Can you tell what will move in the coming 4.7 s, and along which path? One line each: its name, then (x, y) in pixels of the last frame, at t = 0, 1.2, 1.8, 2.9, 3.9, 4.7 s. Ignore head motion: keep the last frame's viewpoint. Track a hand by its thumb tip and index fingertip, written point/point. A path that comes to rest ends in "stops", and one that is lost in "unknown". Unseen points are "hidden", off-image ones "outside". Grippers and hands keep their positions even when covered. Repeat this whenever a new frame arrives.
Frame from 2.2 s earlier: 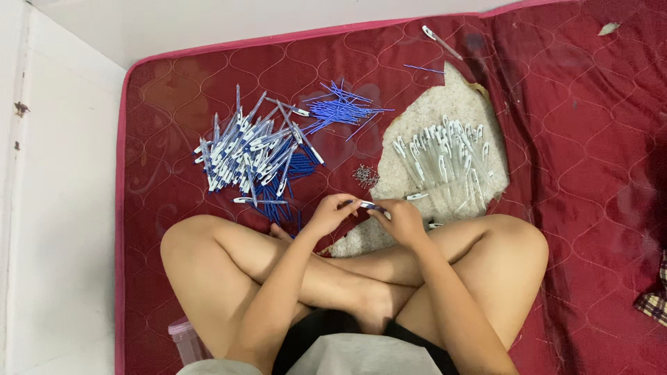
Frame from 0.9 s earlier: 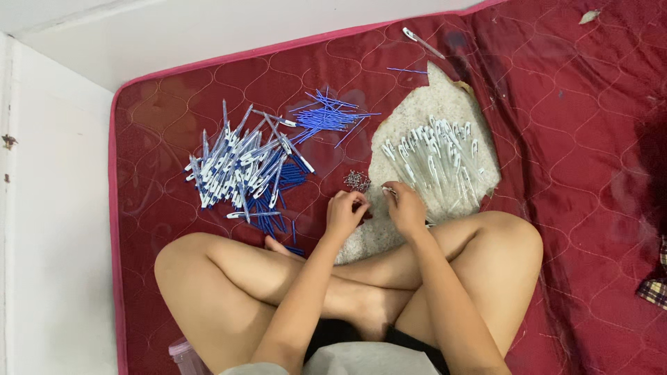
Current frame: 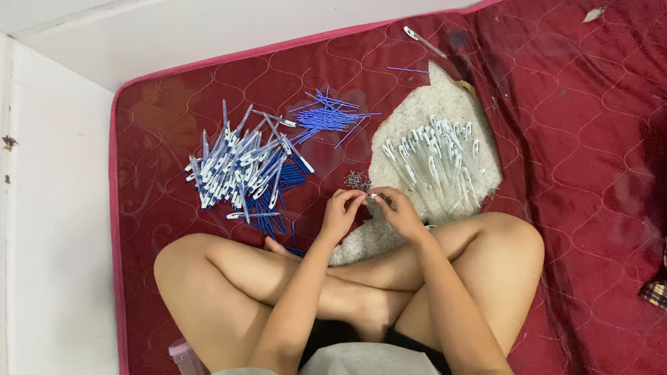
clear pen barrel with white clip: (380, 201) (398, 196) (374, 214) (374, 219) (368, 226) (369, 225)
thin blue ink refill: hidden (339, 161) (340, 214) (355, 215) hidden hidden
left hand: (363, 196)/(366, 194) (323, 174)/(319, 174) (321, 216)/(322, 214) (308, 245)/(304, 239) (332, 224)/(332, 222) (335, 226)/(335, 222)
right hand: (373, 196)/(366, 191) (396, 179)/(384, 195) (365, 205)/(357, 210) (355, 214)/(351, 212) (347, 224)/(344, 222) (350, 225)/(348, 223)

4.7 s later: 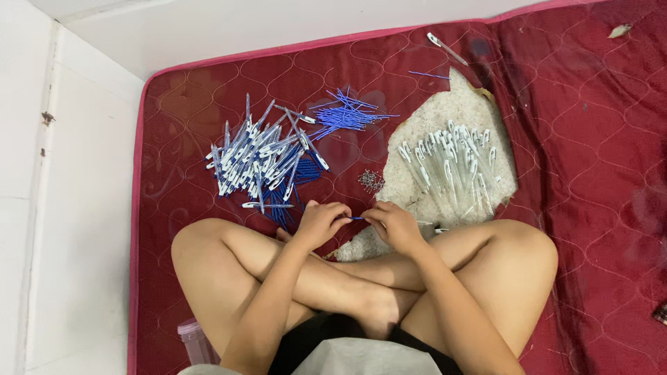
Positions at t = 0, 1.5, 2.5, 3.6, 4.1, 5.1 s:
clear pen barrel with white clip: (443, 230) (443, 230) (443, 230) hidden hidden (405, 219)
left hand: (351, 220)/(351, 216) (359, 228)/(357, 237) (358, 218)/(360, 224) (276, 169)/(264, 172) (324, 229)/(318, 225) (377, 206)/(375, 193)
right hand: (366, 219)/(364, 218) (365, 231)/(357, 215) (367, 225)/(363, 201) (432, 217)/(433, 220) (431, 224)/(435, 221) (401, 203)/(400, 186)

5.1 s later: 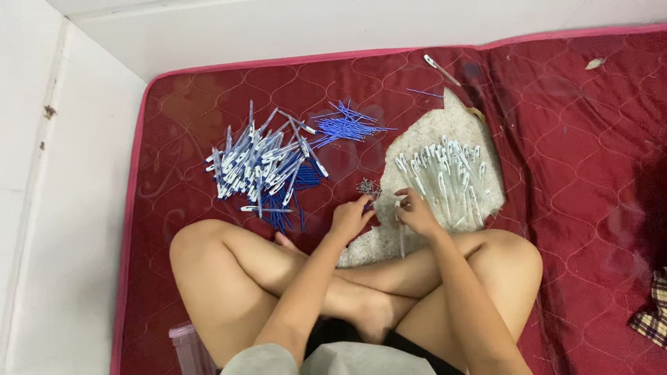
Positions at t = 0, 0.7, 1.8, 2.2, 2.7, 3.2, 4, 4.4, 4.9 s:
clear pen barrel with white clip: (400, 224) (401, 206) (409, 190) (417, 188) (402, 193) (402, 195) (390, 205) (384, 212) (395, 204)
thin blue ink refill: hidden hidden hidden (333, 140) (365, 188) (364, 194) (370, 201) (364, 209) (377, 197)
dark blue pen plunger: (368, 207) (365, 208) hidden hidden (339, 193) (334, 201) (350, 217) (358, 225) (369, 235)
left hand: (374, 211)/(372, 199) (374, 209)/(372, 207) (353, 161)/(349, 156) (329, 145)/(324, 143) (350, 192)/(348, 190) (345, 196)/(343, 195) (352, 195)/(359, 196) (323, 185)/(334, 192) (365, 238)/(365, 231)
right hand: (396, 209)/(396, 193) (387, 207)/(382, 202) (391, 193)/(388, 188) (400, 178)/(396, 185) (383, 194)/(380, 184) (385, 194)/(380, 185) (378, 207)/(370, 197) (370, 213)/(362, 205) (382, 204)/(375, 194)

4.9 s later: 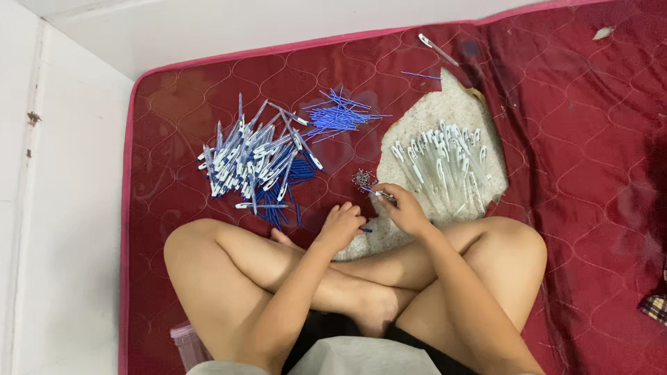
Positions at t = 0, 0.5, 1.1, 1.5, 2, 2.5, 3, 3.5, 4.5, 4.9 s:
clear pen barrel with white clip: (388, 198) (383, 201) (381, 204) (382, 204) (382, 210) (381, 214) (378, 207) stops
dark blue pen plunger: (365, 229) (340, 191) (346, 194) (351, 196) hidden hidden hidden hidden hidden hidden
left hand: (362, 232)/(363, 225) (340, 188)/(337, 176) (347, 189)/(345, 180) (343, 188)/(348, 182) (366, 209)/(370, 208) (367, 215)/(367, 224) (359, 194)/(360, 211) (356, 196)/(358, 208) (358, 193)/(352, 223) (364, 199)/(364, 201)
right hand: (377, 197)/(369, 187) (371, 200)/(364, 193) (369, 204)/(361, 197) (374, 206)/(366, 200) (370, 214)/(367, 197) (367, 222)/(364, 205) (370, 213)/(366, 196) (374, 209)/(371, 198) stops

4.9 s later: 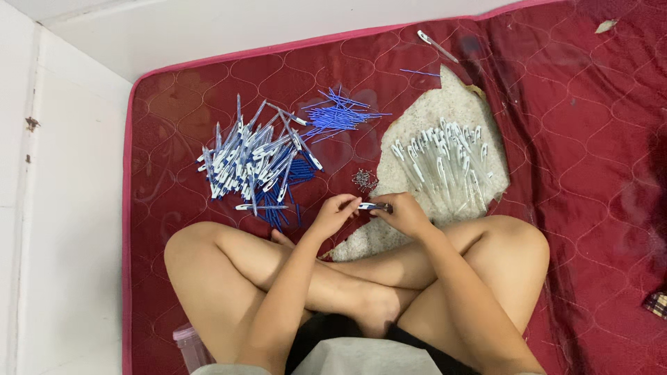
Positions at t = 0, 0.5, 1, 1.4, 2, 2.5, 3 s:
clear pen barrel with white clip: (378, 207) (230, 159) (257, 129) (279, 104) stops
clear pen barrel with white clip: hidden hidden (418, 174) (412, 179) (379, 190) stops
left hand: (363, 199)/(363, 202) (234, 151)/(226, 157) (382, 211)/(383, 205) (375, 195)/(372, 194) (355, 182)/(359, 178) (358, 188)/(362, 186) (365, 195)/(361, 194)
right hand: (371, 213)/(367, 202) (411, 186)/(420, 177) (408, 189)/(420, 188) (401, 178)/(405, 185) (381, 188)/(378, 191) (380, 191)/(376, 188) (380, 196)/(377, 192)

